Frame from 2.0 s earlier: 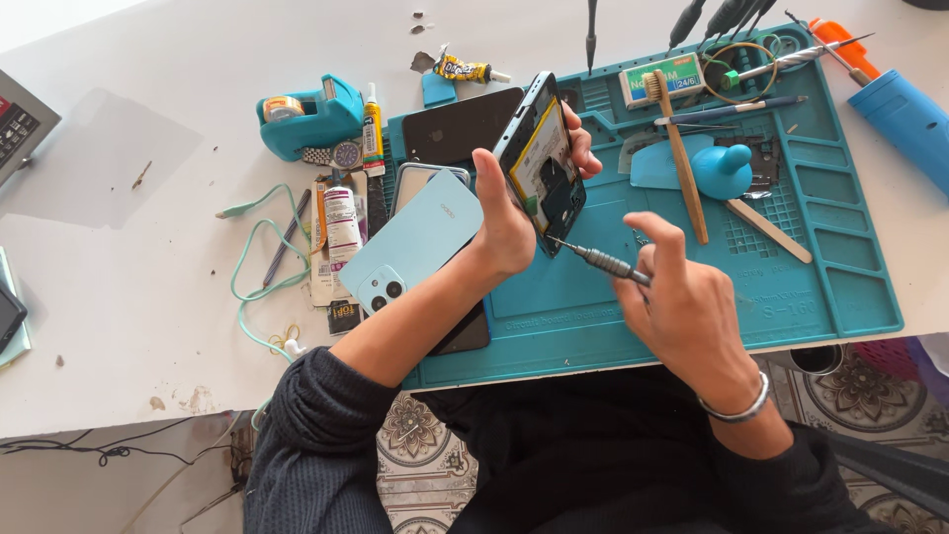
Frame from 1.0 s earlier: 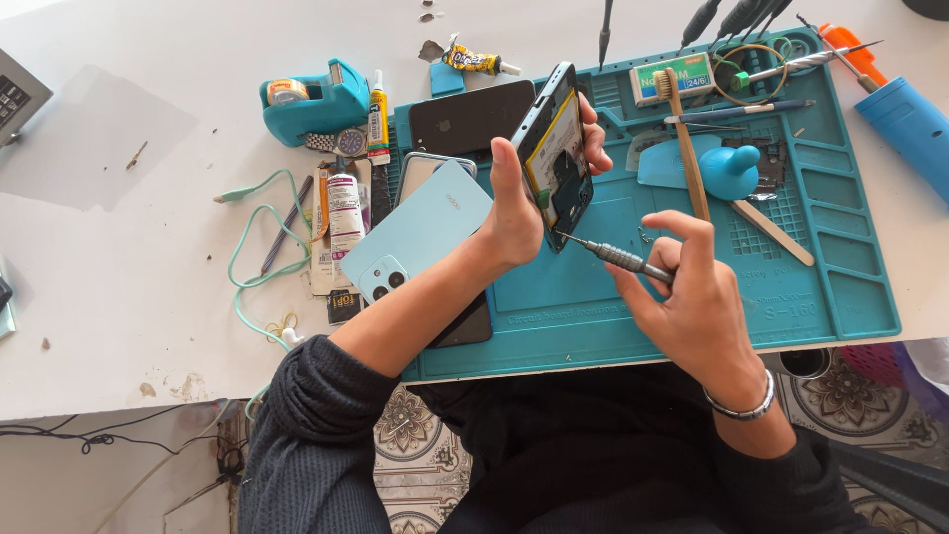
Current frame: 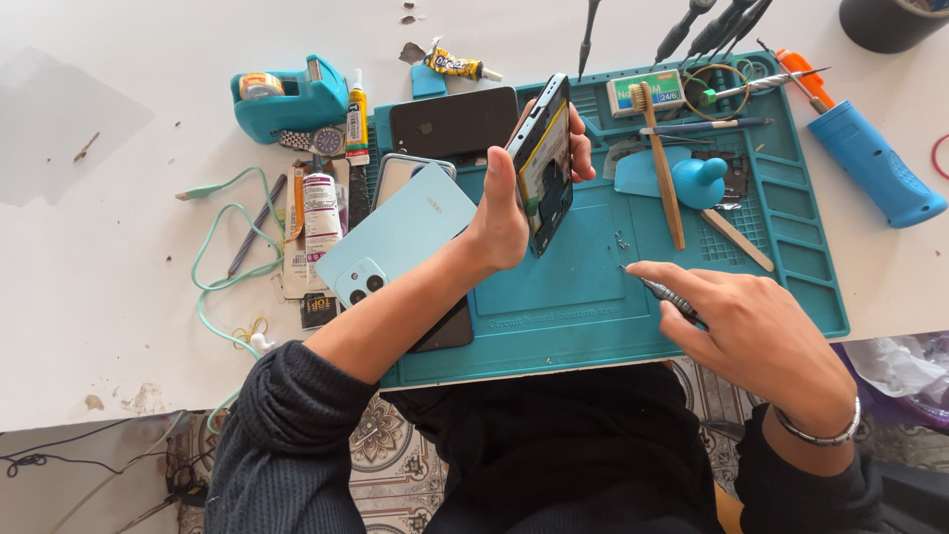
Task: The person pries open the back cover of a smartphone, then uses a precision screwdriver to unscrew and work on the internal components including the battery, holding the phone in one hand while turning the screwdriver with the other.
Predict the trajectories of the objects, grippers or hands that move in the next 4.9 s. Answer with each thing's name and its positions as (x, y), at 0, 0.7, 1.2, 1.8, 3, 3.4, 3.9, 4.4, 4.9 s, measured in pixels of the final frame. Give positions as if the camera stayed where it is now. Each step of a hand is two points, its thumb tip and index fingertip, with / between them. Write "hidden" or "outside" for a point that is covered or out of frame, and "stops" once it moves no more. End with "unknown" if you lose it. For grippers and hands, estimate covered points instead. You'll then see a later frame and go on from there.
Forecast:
opened smartphone with exposed battery: (541, 163) (542, 165) (541, 164) (541, 164) (532, 153) stops
gray precision screwdriver: (669, 297) (662, 297) (643, 299) (656, 303) (770, 183) (757, 199) (786, 184) stops
curved metal tweezers: (735, 237) (735, 237) (735, 237) (735, 237) (735, 237) (736, 237) (860, 234) (627, 264) (581, 271)
blue rubber air blower: (698, 181) (698, 181) (698, 181) (698, 181) (698, 181) (698, 181) (738, 196) stops
left hand: (483, 158)/(577, 132) (483, 157)/(577, 132) (484, 157)/(578, 133) (485, 155)/(578, 131) (457, 122)/(566, 122) (449, 116)/(568, 118) (446, 119)/(563, 117) (445, 125)/(559, 119) (454, 128)/(567, 124)
right hand: (658, 307)/(630, 258) (647, 309)/(636, 238) (631, 312)/(619, 223) (643, 316)/(622, 251) (765, 195)/(780, 177) (709, 236)/(722, 221) (824, 221)/(848, 206) (604, 262)/(604, 246) (568, 277)/(569, 258)

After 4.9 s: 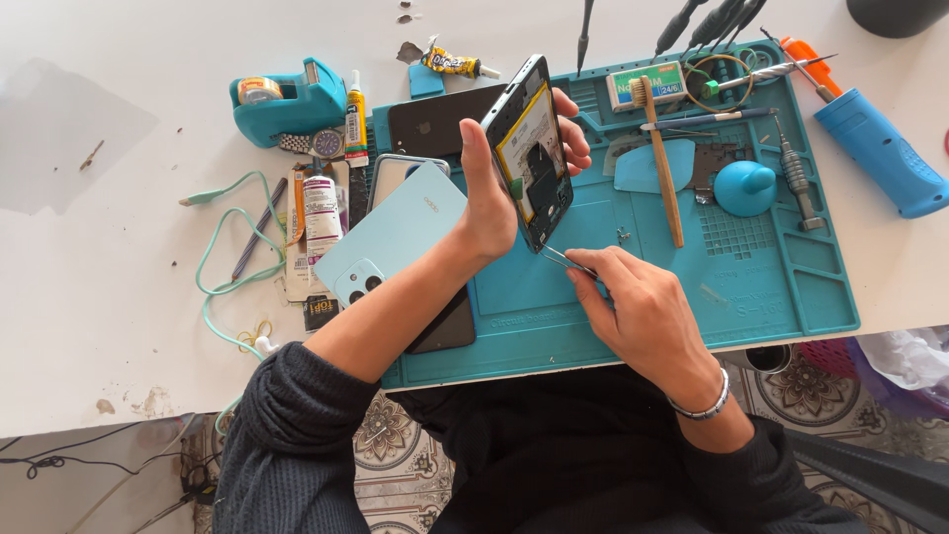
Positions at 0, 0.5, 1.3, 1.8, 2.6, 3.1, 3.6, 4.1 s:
opened smartphone with exposed battery: (529, 153) (526, 151) (524, 152) (522, 150) (519, 151) (516, 151) (516, 150) (504, 146)
left hand: (454, 126)/(569, 120) (448, 126)/(566, 115) (447, 130)/(564, 117) (441, 123)/(561, 114) (436, 123)/(558, 117) (433, 127)/(558, 117) (430, 119)/(549, 116) (411, 99)/(526, 104)
right hand: (572, 274)/(573, 255) (566, 282)/(567, 266) (561, 274)/(562, 258) (562, 274)/(558, 255) (560, 271)/(555, 255) (556, 270)/(554, 252) (560, 269)/(559, 251) (575, 261)/(576, 242)

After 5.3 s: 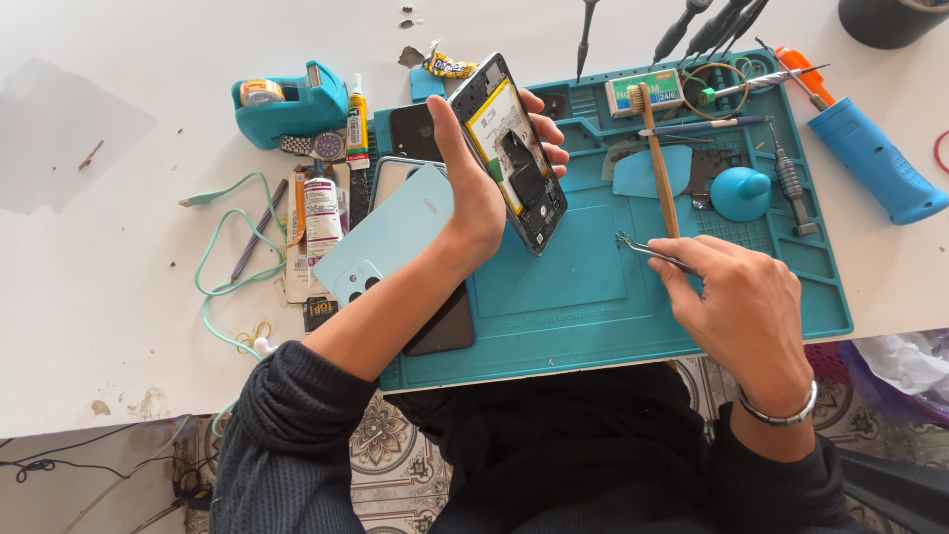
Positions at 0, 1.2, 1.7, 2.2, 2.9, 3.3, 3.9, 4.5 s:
curved metal tweezers: (663, 257) (663, 251) (652, 266) (649, 270) (645, 263) (652, 259) (639, 255) (650, 251)
right hand: (656, 262)/(655, 248) (658, 259)/(655, 234) (645, 271)/(641, 248) (638, 275)/(642, 255) (633, 263)/(638, 243) (639, 254)/(650, 246) (622, 246)/(631, 253) (640, 245)/(644, 240)

